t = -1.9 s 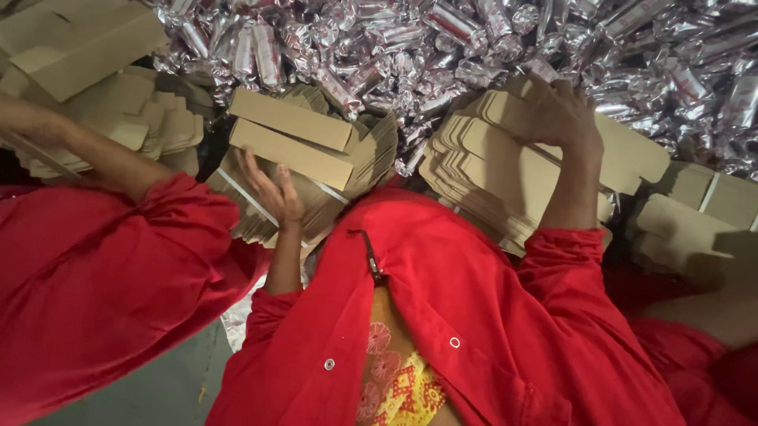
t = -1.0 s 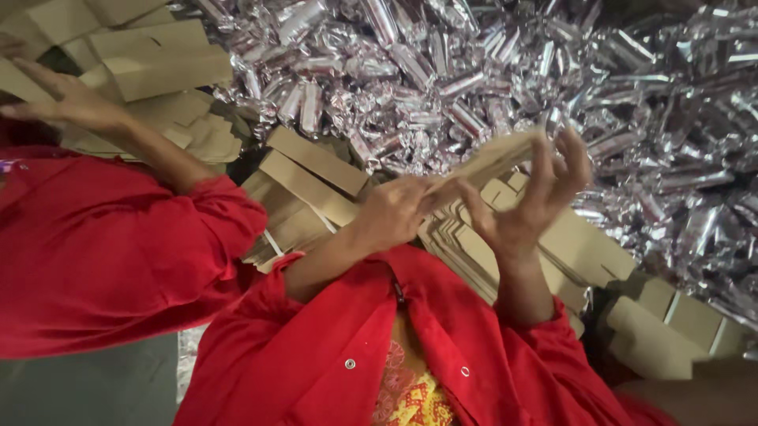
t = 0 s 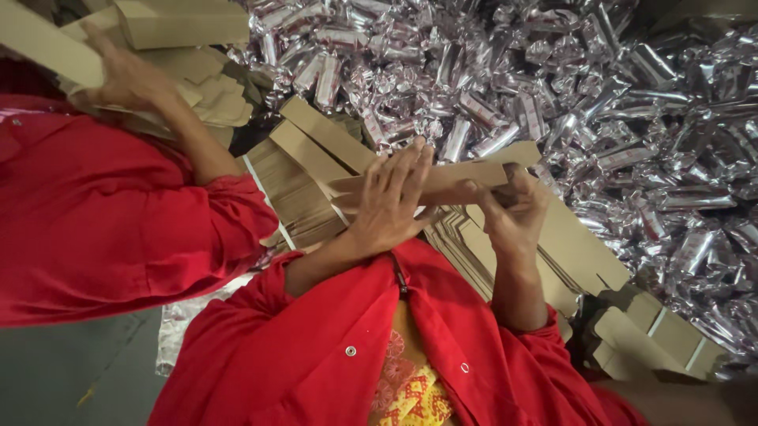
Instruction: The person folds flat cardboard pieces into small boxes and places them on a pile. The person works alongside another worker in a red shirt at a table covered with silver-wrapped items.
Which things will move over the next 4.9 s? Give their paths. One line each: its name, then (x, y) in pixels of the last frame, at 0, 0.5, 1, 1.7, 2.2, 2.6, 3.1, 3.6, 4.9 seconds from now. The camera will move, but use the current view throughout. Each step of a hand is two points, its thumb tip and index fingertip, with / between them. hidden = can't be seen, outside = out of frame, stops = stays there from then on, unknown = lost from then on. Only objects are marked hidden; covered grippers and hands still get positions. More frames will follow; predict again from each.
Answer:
brown cardboard box: (441, 183) (430, 179) (429, 187) (423, 194) (420, 199) (424, 201) (519, 177) (438, 238) (298, 171)
left hand: (445, 218)/(427, 152) (434, 215)/(417, 154) (430, 227)/(441, 169) (425, 224)/(428, 173) (425, 224)/(421, 160) (429, 230)/(428, 164) (428, 253)/(433, 165) (426, 285)/(475, 234) (307, 197)/(291, 128)
right hand: (475, 185)/(484, 175) (498, 176)/(516, 162) (454, 180)/(440, 152) (479, 201)/(445, 158) (443, 199)/(438, 170) (437, 205)/(438, 193) (614, 156)/(626, 149) (422, 169)/(421, 164) (466, 109)/(472, 82)

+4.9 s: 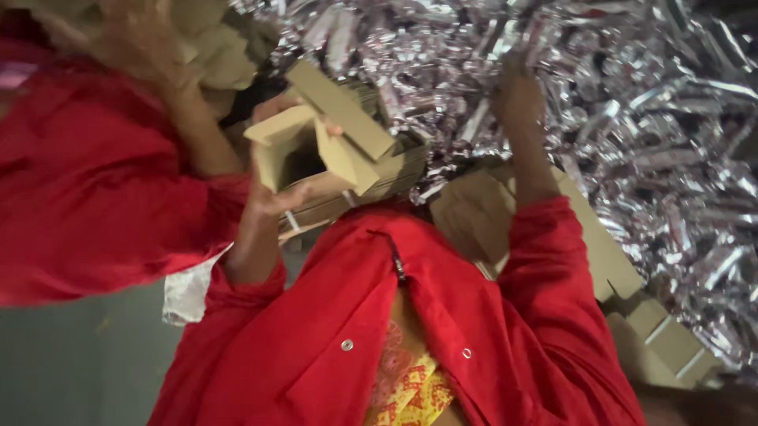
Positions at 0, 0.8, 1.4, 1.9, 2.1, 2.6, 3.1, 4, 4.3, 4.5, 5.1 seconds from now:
brown cardboard box: (306, 154) (331, 145) (332, 155) (337, 148) (330, 146) (319, 150) (323, 152) (345, 136) (353, 143) (346, 143) (325, 144)
silver foil-wrapped item: (512, 57) (359, 148) (326, 157) (326, 172) (318, 166) (319, 162) (322, 160) (337, 143) (344, 158) hidden hidden
left hand: (314, 184)/(299, 103) (352, 188)/(330, 103) (354, 201)/(340, 115) (352, 202)/(345, 115) (354, 202)/(333, 110) (340, 208)/(335, 116) (340, 204)/(339, 117) (355, 165)/(315, 136) (364, 178)/(331, 143) (357, 176)/(317, 124) (345, 159)/(287, 110)
right hand: (496, 81)/(508, 50) (355, 167)/(365, 132) (345, 158)/(348, 146) (348, 190)/(325, 183) (338, 190)/(324, 182) (350, 202)/(322, 185) (356, 196)/(326, 175) (359, 166)/(350, 127) (353, 147)/(339, 118) (344, 151)/(346, 114) (345, 152)/(335, 131)

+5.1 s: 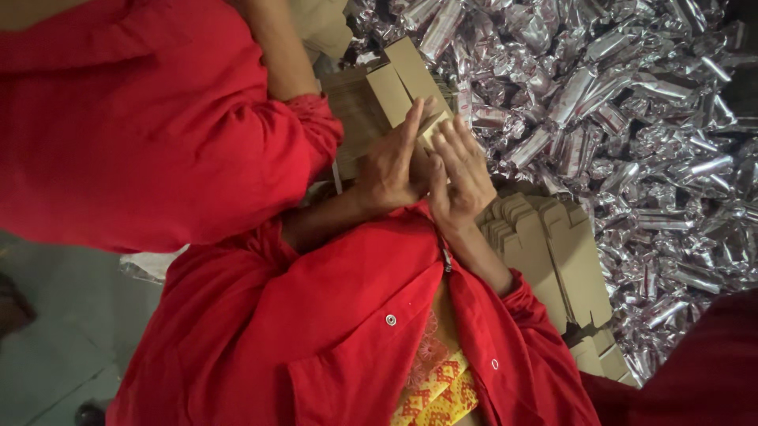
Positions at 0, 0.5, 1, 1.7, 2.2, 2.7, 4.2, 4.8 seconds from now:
brown cardboard box: (429, 142) (414, 144) (417, 162) (357, 135) (349, 140) (352, 129) (385, 113) (385, 113)
brown cardboard box: hidden hidden hidden (516, 257) (516, 257) (507, 253) (562, 155) (542, 136)
left hand: (439, 161)/(415, 99) (426, 160)/(403, 100) (405, 175)/(386, 117) (364, 120)/(290, 71) (341, 121)/(289, 92) (349, 124)/(301, 89) (487, 150)/(509, 126) (509, 164)/(556, 103)
right hand: (440, 155)/(444, 132) (418, 154)/(424, 144) (416, 181)/(424, 161) (492, 266)/(521, 245) (482, 272)/(523, 234) (479, 257)/(513, 223) (562, 167)/(659, 161) (574, 162)/(584, 158)

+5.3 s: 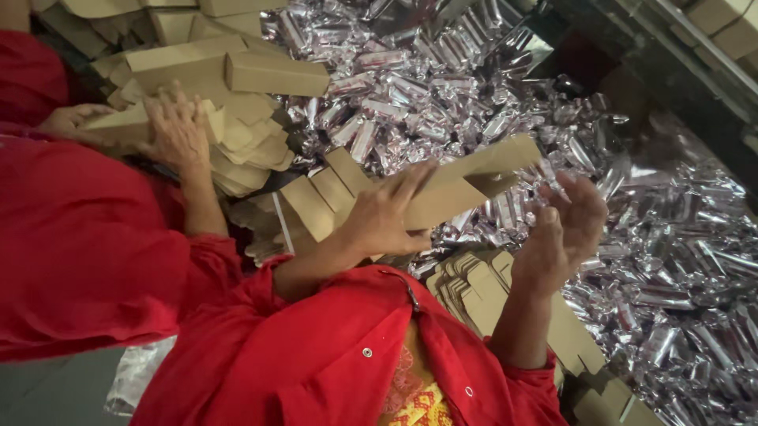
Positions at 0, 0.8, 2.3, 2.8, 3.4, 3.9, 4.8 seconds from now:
brown cardboard box: (448, 192) (434, 237) (432, 250) (432, 249) (440, 274) (356, 212) (398, 189)
left hand: (430, 238)/(430, 163) (429, 277)/(449, 227) (428, 277)/(442, 209) (432, 281)/(445, 206) (428, 323)/(473, 272) (366, 263)/(370, 189) (413, 230)/(410, 167)
right hand: (538, 207)/(561, 181) (462, 240)/(463, 210) (448, 252)/(453, 244) (449, 247)/(460, 241) (437, 207)/(435, 198) (440, 218)/(465, 201) (493, 166)/(522, 145)

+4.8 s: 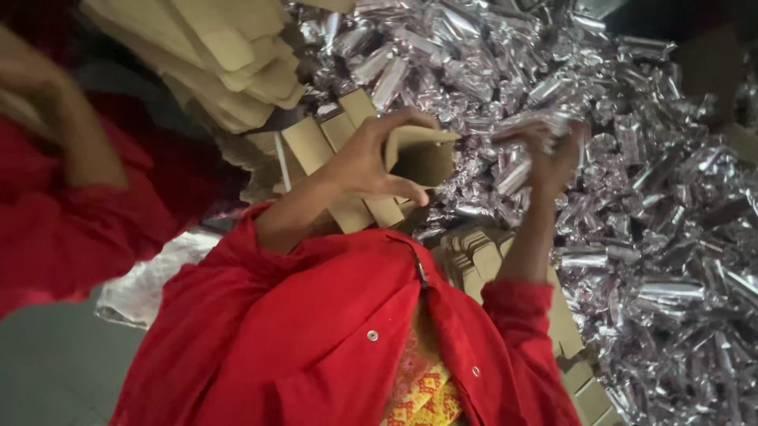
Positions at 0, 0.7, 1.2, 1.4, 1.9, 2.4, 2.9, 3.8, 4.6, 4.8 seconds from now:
brown cardboard box: (420, 157) (428, 159) (427, 146) (432, 153) (426, 152) (437, 166) (440, 157) (429, 170) (424, 167) (421, 162)
silver foil-wrapped item: (539, 125) (522, 212) (417, 173) (427, 173) (415, 168) (438, 157) hidden hidden hidden hidden
left hand: (427, 206)/(439, 132) (431, 208)/(452, 132) (419, 207)/(445, 118) (421, 217)/(452, 127) (413, 211)/(445, 125) (420, 208)/(422, 144) (432, 171)/(429, 137) (427, 180)/(413, 126) (423, 167)/(415, 121) (419, 178)/(416, 117)
right hand: (526, 131)/(565, 113) (505, 197)/(560, 191) (421, 184)/(419, 167) (443, 181)/(436, 170) (429, 194)/(419, 182) (427, 198)/(427, 175) (433, 196)/(430, 170) (430, 166)/(440, 134) (426, 163)/(432, 148) (437, 151)/(437, 141)

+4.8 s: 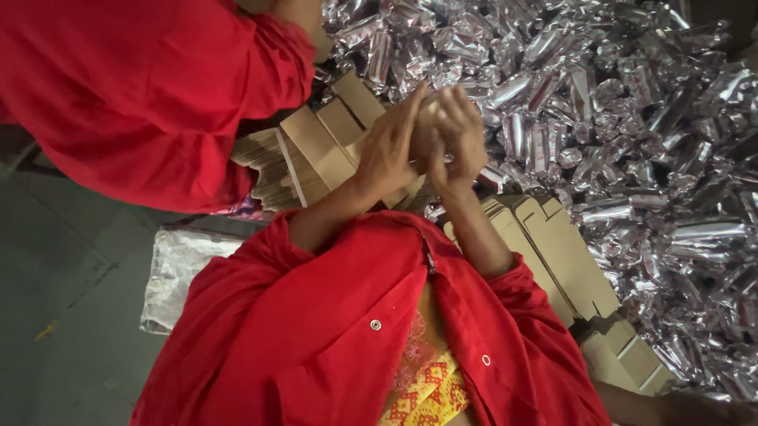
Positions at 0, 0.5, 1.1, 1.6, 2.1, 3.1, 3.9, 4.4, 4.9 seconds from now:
brown cardboard box: (424, 130) (365, 117) (344, 143) (372, 144) stops
brown cardboard box: hidden hidden (502, 254) (502, 254) (509, 259) (476, 139) (449, 155) (422, 184) (408, 169)
left hand: (426, 153)/(413, 90) (368, 113)/(314, 60) (340, 163)/(297, 126) (361, 184)/(325, 134) (381, 201)/(382, 171) (441, 195)/(446, 162) (405, 152)/(417, 123) (400, 173)/(413, 147) (430, 197)/(427, 133)
right hand: (440, 121)/(439, 110) (500, 144)/(507, 126) (474, 263)/(506, 224) (469, 266)/(503, 225) (486, 277)/(505, 231) (424, 187)/(434, 154) (500, 152)/(530, 112) (471, 181)/(472, 171) (468, 177)/(470, 170)

